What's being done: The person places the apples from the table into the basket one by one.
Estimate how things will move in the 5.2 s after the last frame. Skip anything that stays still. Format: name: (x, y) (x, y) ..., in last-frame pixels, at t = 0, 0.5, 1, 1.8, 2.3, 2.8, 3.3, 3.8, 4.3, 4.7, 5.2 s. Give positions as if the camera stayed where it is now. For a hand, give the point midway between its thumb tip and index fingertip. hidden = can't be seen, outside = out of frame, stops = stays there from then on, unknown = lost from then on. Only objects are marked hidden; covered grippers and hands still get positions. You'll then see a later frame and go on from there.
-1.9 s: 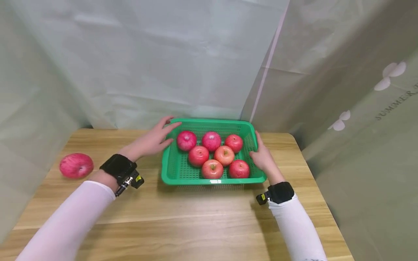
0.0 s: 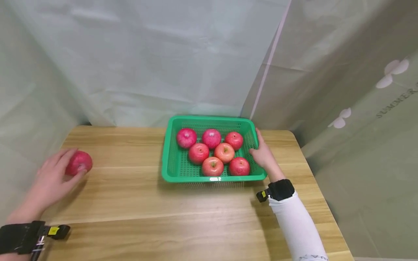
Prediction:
red apple: (78, 163) (76, 163) (73, 159) (70, 155) (70, 154) (70, 155) (69, 156) (89, 146) (137, 142) (171, 149) hidden
left hand: (73, 160) (74, 164) (75, 160) (69, 155) (69, 154) (69, 155) (68, 154) (87, 143) (135, 141) (173, 151) unknown

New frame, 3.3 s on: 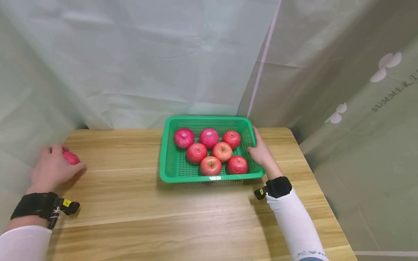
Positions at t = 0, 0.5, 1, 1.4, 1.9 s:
red apple: (67, 159) (87, 149) (133, 144) (167, 150) hidden
left hand: (66, 157) (84, 146) (132, 143) (170, 151) unknown

